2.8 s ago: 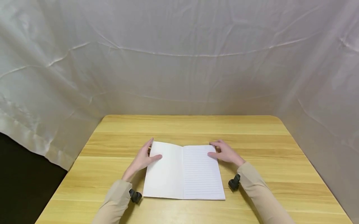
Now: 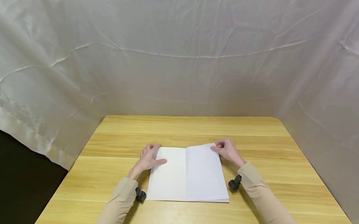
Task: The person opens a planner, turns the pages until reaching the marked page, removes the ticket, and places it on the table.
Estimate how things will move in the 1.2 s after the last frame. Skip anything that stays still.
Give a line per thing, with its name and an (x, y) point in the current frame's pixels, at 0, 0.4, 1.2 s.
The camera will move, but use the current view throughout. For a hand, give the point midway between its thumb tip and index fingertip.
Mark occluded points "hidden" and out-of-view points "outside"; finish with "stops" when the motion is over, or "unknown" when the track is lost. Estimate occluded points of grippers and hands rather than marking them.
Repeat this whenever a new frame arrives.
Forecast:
left hand: (165, 152) (166, 151) (180, 155)
right hand: (215, 149) (207, 149) (195, 162)

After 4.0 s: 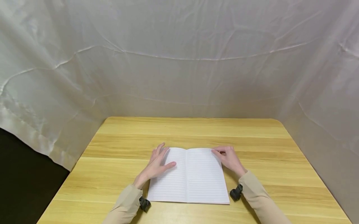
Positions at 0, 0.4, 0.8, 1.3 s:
left hand: (173, 155) (173, 151) (176, 151) (182, 158)
right hand: (212, 151) (206, 155) (201, 162) (199, 167)

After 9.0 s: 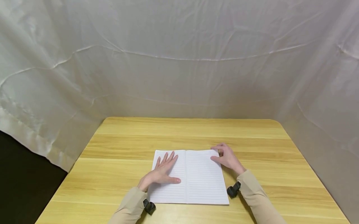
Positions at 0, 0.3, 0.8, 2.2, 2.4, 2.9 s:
right hand: (212, 153) (214, 153) (214, 153) (203, 164) stops

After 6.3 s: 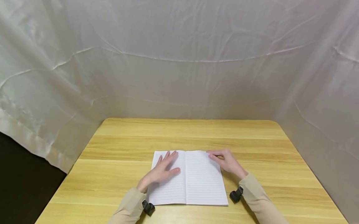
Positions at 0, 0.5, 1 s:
right hand: (209, 155) (204, 162) (201, 164)

